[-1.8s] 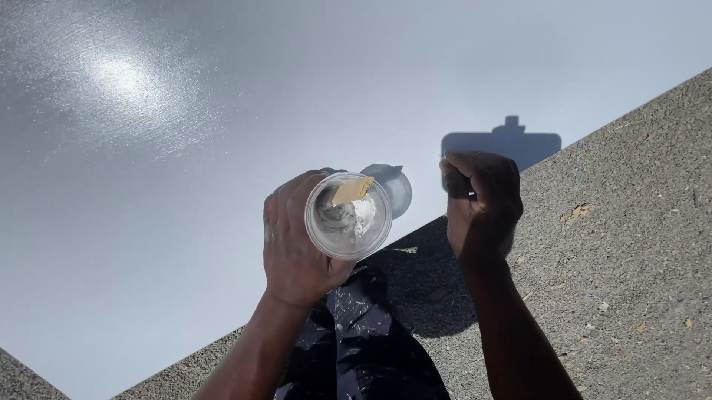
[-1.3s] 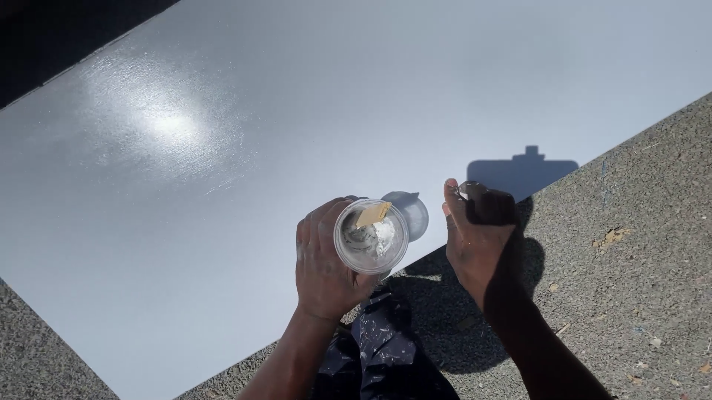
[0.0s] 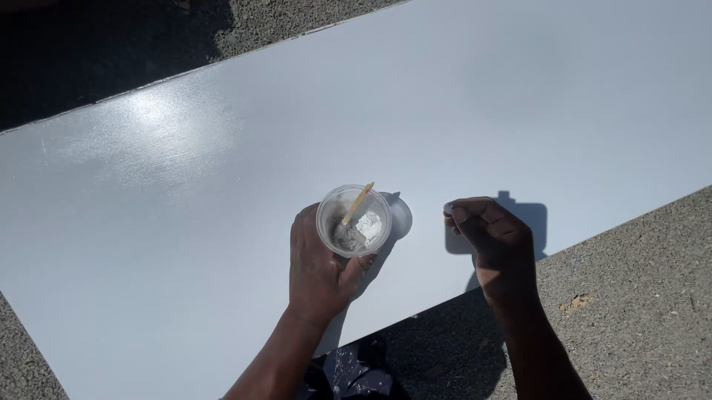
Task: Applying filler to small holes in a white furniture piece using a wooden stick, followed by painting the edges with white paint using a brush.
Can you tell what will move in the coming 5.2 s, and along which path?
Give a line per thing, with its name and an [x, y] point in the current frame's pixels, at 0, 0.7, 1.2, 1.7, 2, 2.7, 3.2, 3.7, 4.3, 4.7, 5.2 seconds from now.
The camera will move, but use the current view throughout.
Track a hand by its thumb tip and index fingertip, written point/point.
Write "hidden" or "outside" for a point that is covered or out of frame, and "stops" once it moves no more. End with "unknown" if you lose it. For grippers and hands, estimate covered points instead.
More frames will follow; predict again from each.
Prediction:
clear plastic cup of white filler: [354, 221] [336, 156] [337, 153] [352, 164] [354, 166] [351, 162] [344, 164] [343, 165] [350, 154] [351, 148] [363, 137]
flat wooden stick: [357, 204] [347, 146] [349, 144] [361, 159] [363, 164] [338, 161] [351, 175] [349, 180] [346, 172] [347, 167] [365, 156]
small filler-coated scraper blade: [448, 209] [417, 129] [396, 76] [401, 105] [378, 96] [339, 79] [343, 129] [347, 135] [363, 124] [350, 138] [359, 137]
left hand: [369, 246]/[335, 205] [343, 167]/[307, 136] [342, 163]/[307, 136] [354, 165]/[313, 137] [348, 165]/[313, 139] [331, 163]/[312, 140] [327, 178]/[312, 140] [325, 162]/[309, 141] [326, 165]/[306, 140] [326, 160]/[307, 137] [337, 172]/[318, 140]
right hand: [460, 214]/[448, 212] [406, 81]/[384, 59] [417, 100]/[397, 88] [401, 107]/[405, 107] [391, 146]/[359, 136] [359, 146]/[323, 138] [363, 129]/[368, 156] [370, 147]/[357, 157] [364, 133]/[367, 128] [357, 143]/[364, 138] [368, 132]/[367, 128]

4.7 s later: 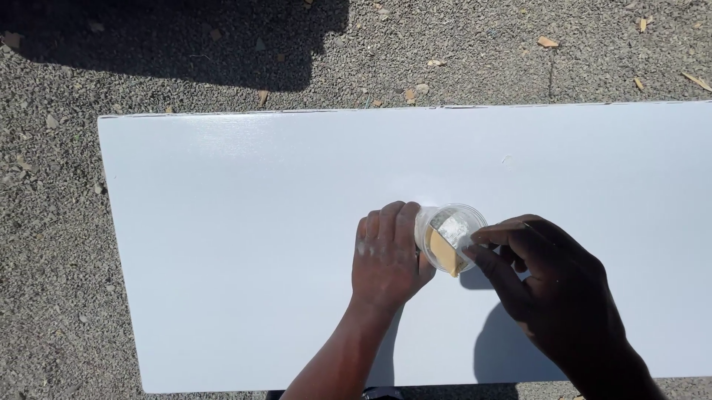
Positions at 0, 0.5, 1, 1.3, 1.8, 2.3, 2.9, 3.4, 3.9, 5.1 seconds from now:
clear plastic cup of white filler: [454, 237] [467, 228] [352, 317] [139, 389] outside outside outside outside [113, 344] [70, 297]
flat wooden stick: [444, 252] [462, 244] [340, 327] outside outside outside outside outside [105, 357] [59, 311]
small filler-coated scraper blade: [467, 242] [473, 240] [456, 282] [252, 374] [126, 372] [125, 366] [129, 372] [147, 350] [137, 322] [100, 176]
left hand: [427, 239]/[414, 208] [428, 246]/[421, 211] [342, 335]/[327, 294] [180, 388]/[125, 386] outside outside outside outside [144, 338]/[163, 375] [95, 288]/[101, 275]
right hand: [474, 251]/[480, 247] [484, 240]/[483, 235] [451, 296]/[462, 274] [248, 390]/[257, 364] [131, 373]/[124, 370] [137, 370]/[113, 367] [131, 380]/[133, 371] [148, 369]/[153, 344] [139, 328]/[143, 323] [106, 178]/[97, 172]

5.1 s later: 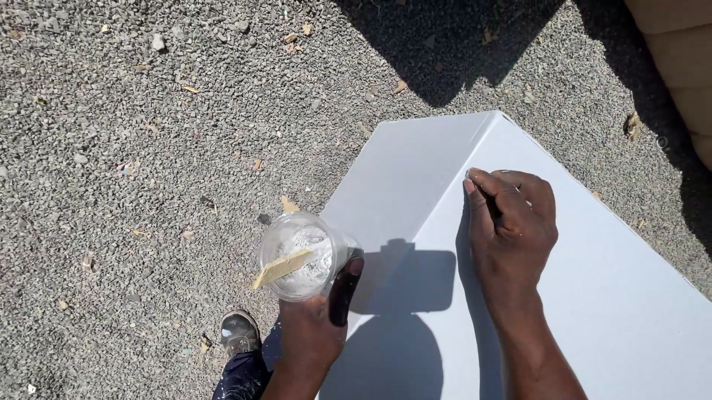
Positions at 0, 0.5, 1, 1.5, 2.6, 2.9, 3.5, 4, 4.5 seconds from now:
clear plastic cup of white filler: [303, 257] [307, 257] [286, 270] [364, 212] [375, 147] [388, 136] [191, 330] [110, 351] [119, 351]
flat wooden stick: [281, 268] [283, 270] [266, 282] [348, 223] [357, 151] [366, 138] [174, 321] [104, 332] [113, 329]
small filler-coated scraper blade: [468, 174] [486, 184] [504, 194] [512, 209] [526, 204] [522, 201] [448, 294] [211, 383] [166, 392]
left hand: [361, 273]/[354, 253] [367, 269]/[360, 277] [347, 289]/[350, 305] [423, 226]/[411, 211] [422, 182]/[383, 154] [439, 162]/[383, 136] [184, 354]/[188, 307] [83, 377]/[100, 323] [81, 379]/[105, 332]
right hand: [474, 182]/[477, 173] [491, 215]/[468, 187] [504, 201]/[509, 193] [515, 216]/[519, 212] [523, 206]/[528, 206] [522, 201]/[526, 201] [443, 299]/[444, 306] [199, 397]/[220, 389] outside

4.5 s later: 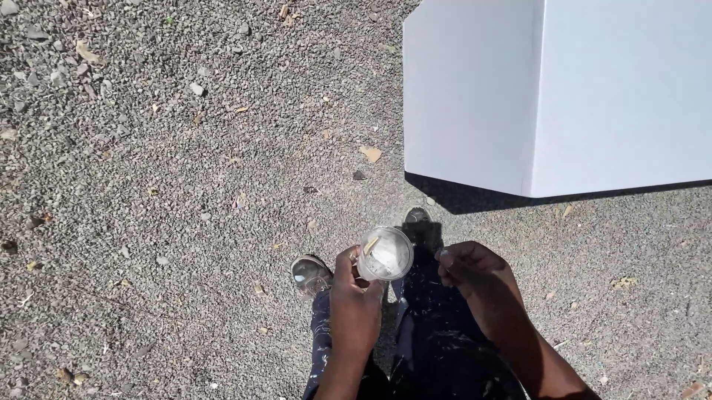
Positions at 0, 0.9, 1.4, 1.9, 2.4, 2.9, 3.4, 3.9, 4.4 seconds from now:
clear plastic cup of white filler: [385, 254] [390, 261] [446, 265] [548, 268] [702, 234] outside outside outside outside
flat wooden stick: [370, 244] [377, 250] [432, 252] [537, 251] [693, 222] outside outside outside outside
small filler-coated scraper blade: [442, 253] [430, 267] [494, 260] [582, 271] [663, 262] outside outside outside outside
left hand: [379, 281]/[365, 251] [384, 286]/[367, 256] [447, 286]/[426, 251] [550, 287]/[534, 250] [709, 247]/[699, 215] outside outside outside outside
right hand: [446, 261]/[443, 262] [432, 267]/[433, 268] [496, 267]/[488, 265] [587, 277]/[575, 271] [668, 268]/[658, 261] outside outside outside outside

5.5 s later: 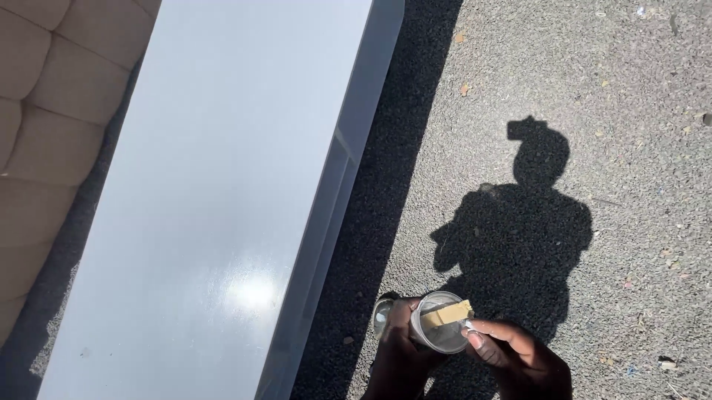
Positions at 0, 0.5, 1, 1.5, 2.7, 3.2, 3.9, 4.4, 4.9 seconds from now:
clear plastic cup of white filler: [443, 322] [382, 98] outside outside outside outside outside outside outside
flat wooden stick: [448, 313] [389, 90] outside outside outside outside outside outside outside
small filler-coated scraper blade: [466, 326] [452, 144] outside outside outside outside outside outside outside
left hand: [459, 344]/[430, 307] [413, 103]/[385, 86] outside outside outside outside outside outside outside
right hand: [473, 337]/[474, 324] [454, 152]/[452, 146] outside outside outside outside outside outside outside

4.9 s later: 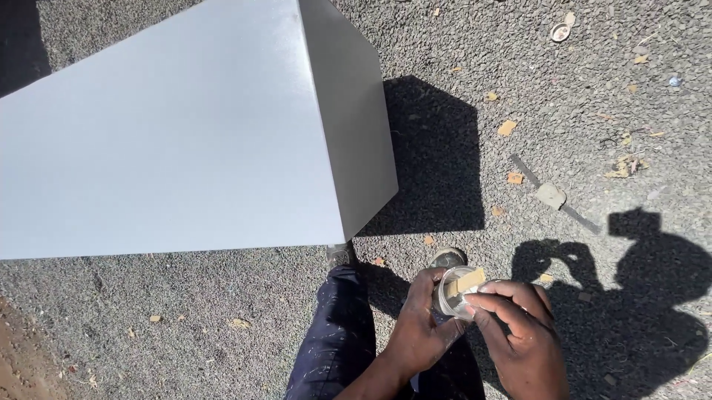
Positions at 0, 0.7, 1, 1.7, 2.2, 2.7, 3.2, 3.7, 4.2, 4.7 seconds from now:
clear plastic cup of white filler: [463, 292] [404, 306] [349, 313] [202, 378] outside [115, 333] [104, 285] [96, 305] [85, 303] [73, 271]
flat wooden stick: [467, 281] [409, 293] [351, 299] [200, 370] [156, 397] [114, 323] [105, 276] [96, 296] [85, 294] [73, 262]
small filler-coated scraper blade: [469, 308] [425, 314] [378, 319] [211, 383] outside [109, 301] [111, 230] [128, 224] [143, 227] [133, 224]
left hand: [468, 314]/[454, 274] [412, 332]/[397, 284] [349, 339]/[340, 291] outside/[204, 350] outside/[152, 393] [112, 342]/[118, 325] [101, 292]/[107, 283] [93, 314]/[99, 296] [79, 313]/[89, 294] [68, 277]/[76, 269]
right hand: [474, 310]/[468, 297] [434, 323]/[426, 309] [384, 327]/[384, 312] [214, 393]/[214, 385] outside [108, 306]/[111, 303] [113, 231]/[109, 228] [141, 236]/[123, 228] [153, 238]/[138, 229] [130, 224]/[137, 223]

